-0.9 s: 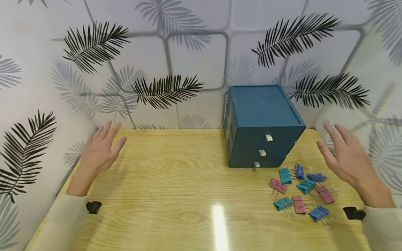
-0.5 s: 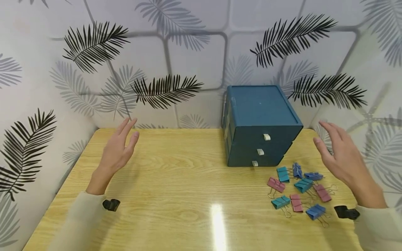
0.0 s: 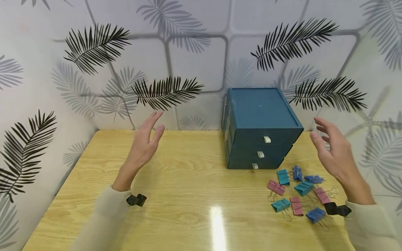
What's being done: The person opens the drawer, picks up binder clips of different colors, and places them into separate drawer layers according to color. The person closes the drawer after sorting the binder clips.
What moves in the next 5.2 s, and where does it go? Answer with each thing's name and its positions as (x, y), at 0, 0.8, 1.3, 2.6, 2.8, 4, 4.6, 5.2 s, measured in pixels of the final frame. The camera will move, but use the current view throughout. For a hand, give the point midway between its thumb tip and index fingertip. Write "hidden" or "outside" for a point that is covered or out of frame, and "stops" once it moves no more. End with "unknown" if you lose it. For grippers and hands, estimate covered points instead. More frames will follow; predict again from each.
blue three-drawer cabinet: (261, 124) (261, 124) (261, 124) (260, 125) (260, 125) (237, 126) (222, 127) (208, 126)
blue drawer with white pull tab: (266, 137) (266, 137) (266, 137) (265, 138) (265, 139) (240, 140) (223, 140) (209, 139)
left hand: (167, 119) (204, 116) (229, 115) (238, 114) (236, 113) (214, 115) (198, 115) (183, 115)
right hand: (305, 124) (294, 120) (290, 118) (286, 116) (287, 115) (266, 117) (249, 117) (235, 116)

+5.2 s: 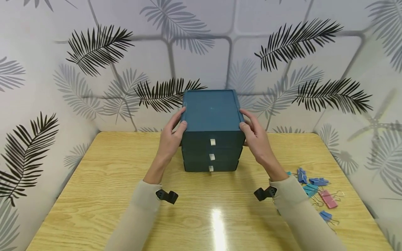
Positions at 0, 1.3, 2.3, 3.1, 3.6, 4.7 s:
blue drawer with white pull tab: (213, 139) (209, 139) (209, 139) (209, 139) (209, 139) (210, 149)
right hand: (239, 117) (236, 118) (228, 140) (209, 142) (208, 142) (210, 160)

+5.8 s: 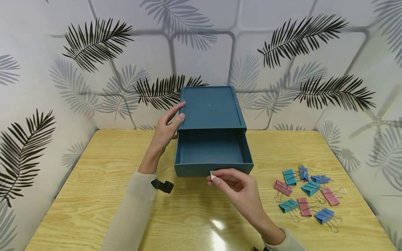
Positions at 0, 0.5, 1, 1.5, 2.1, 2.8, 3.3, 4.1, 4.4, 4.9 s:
pink binder clip: (305, 206) (305, 206) (305, 206) (305, 206) (305, 206) (305, 206) (305, 206) (317, 206) (318, 201) (315, 195)
right hand: (213, 173) (215, 174) (230, 178) (258, 180) (284, 184) (298, 191) (306, 197) (303, 198) (303, 194) (298, 186)

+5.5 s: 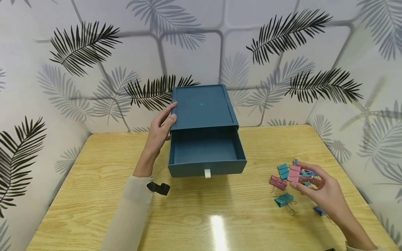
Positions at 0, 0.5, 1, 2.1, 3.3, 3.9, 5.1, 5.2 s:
pink binder clip: (295, 174) (288, 169) (277, 163) (265, 150) (234, 141) (209, 142) (186, 155) (185, 156)
right hand: (287, 170) (280, 164) (270, 158) (266, 150) (242, 142) (218, 142) (195, 150) (194, 152)

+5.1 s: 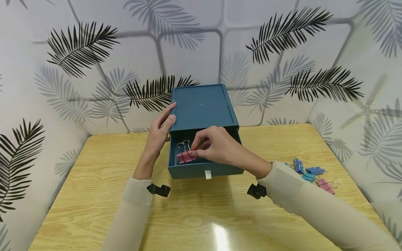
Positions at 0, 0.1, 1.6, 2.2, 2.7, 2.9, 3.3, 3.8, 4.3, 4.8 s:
right hand: (195, 151) (194, 153) (202, 145) (222, 146) (241, 152) (245, 154) (256, 160) (266, 167) (272, 173) (271, 176)

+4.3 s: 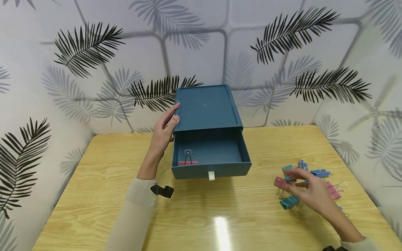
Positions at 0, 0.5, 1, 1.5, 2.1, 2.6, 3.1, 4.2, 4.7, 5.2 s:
pink binder clip: (282, 183) (282, 183) (282, 183) (282, 182) (280, 177) (277, 173) (276, 178) (270, 163) (266, 155) (263, 150)
right hand: (278, 174) (277, 178) (276, 178) (275, 177) (276, 171) (273, 167) (272, 166) (271, 161) (268, 153) (266, 148)

